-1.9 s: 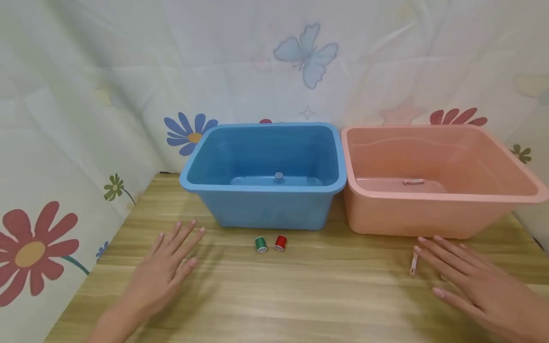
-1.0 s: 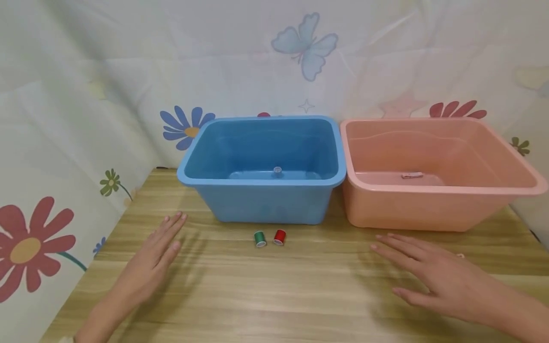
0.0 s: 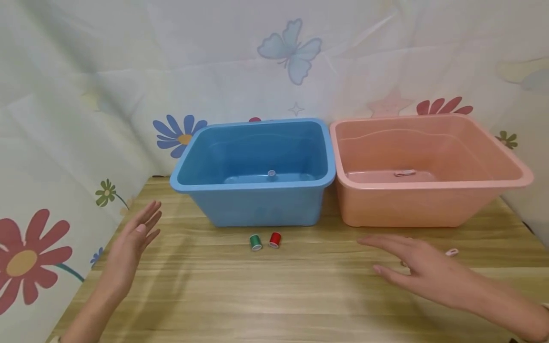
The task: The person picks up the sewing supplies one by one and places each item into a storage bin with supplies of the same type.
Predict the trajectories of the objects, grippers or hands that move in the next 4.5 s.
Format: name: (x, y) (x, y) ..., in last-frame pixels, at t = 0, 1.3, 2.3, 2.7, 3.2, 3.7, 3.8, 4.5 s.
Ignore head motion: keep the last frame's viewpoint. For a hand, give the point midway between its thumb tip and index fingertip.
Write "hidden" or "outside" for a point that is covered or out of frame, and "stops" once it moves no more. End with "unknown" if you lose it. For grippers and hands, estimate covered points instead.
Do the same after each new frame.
left hand: (150, 210) (165, 183) (176, 170) stops
right hand: (356, 251) (325, 255) (286, 248) (278, 239) (272, 238) (267, 240) stops

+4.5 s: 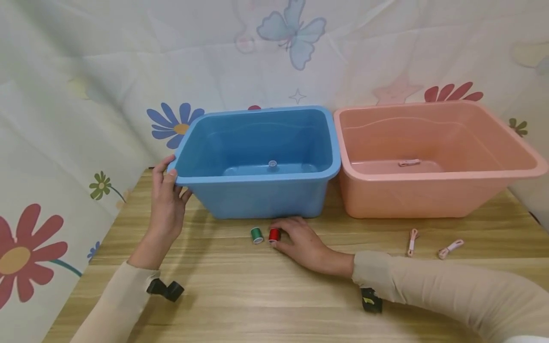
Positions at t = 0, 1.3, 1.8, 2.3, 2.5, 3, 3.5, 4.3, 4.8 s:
red thread spool: (274, 234) (281, 237) (286, 235) (289, 224) (289, 222) (290, 215) (290, 206) (285, 171) (286, 130)
right hand: (266, 233) (270, 238) (276, 236) (279, 227) (278, 225) (278, 220) (279, 213) (274, 178) (275, 139)

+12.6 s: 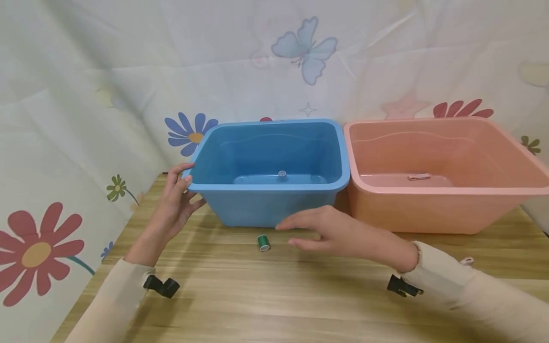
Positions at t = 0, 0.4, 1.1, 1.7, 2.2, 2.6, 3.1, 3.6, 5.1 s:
green thread spool: (263, 243) (263, 243) (263, 243) (264, 241) (264, 242) (262, 242) (264, 240) (263, 241) (281, 224)
right hand: (278, 235) (274, 242) (264, 241) (256, 240) (256, 241) (256, 244) (255, 242) (257, 243) (268, 228)

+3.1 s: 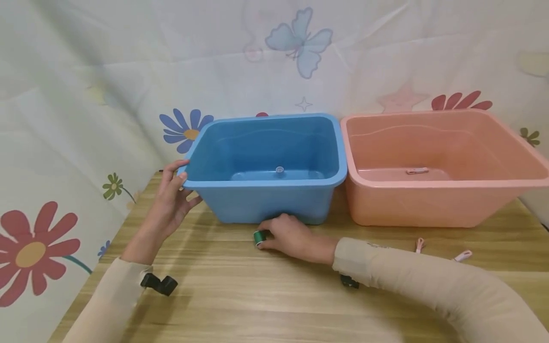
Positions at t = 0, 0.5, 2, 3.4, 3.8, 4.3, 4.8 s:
green thread spool: (260, 237) (259, 238) (275, 222) (297, 215) (301, 208) (301, 190) (301, 174)
right hand: (253, 239) (255, 240) (264, 225) (285, 218) (291, 212) (291, 197) (291, 182)

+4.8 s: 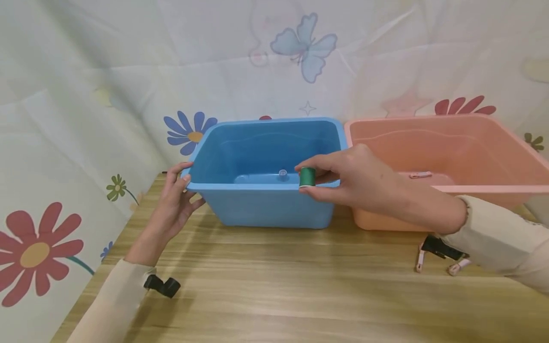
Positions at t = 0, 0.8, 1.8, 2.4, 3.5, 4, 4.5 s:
green thread spool: (307, 177) (305, 161) (297, 137) (297, 128) (298, 128) (298, 126) (300, 124)
right hand: (295, 185) (293, 169) (288, 151) (288, 141) (289, 138) (288, 135) (290, 133)

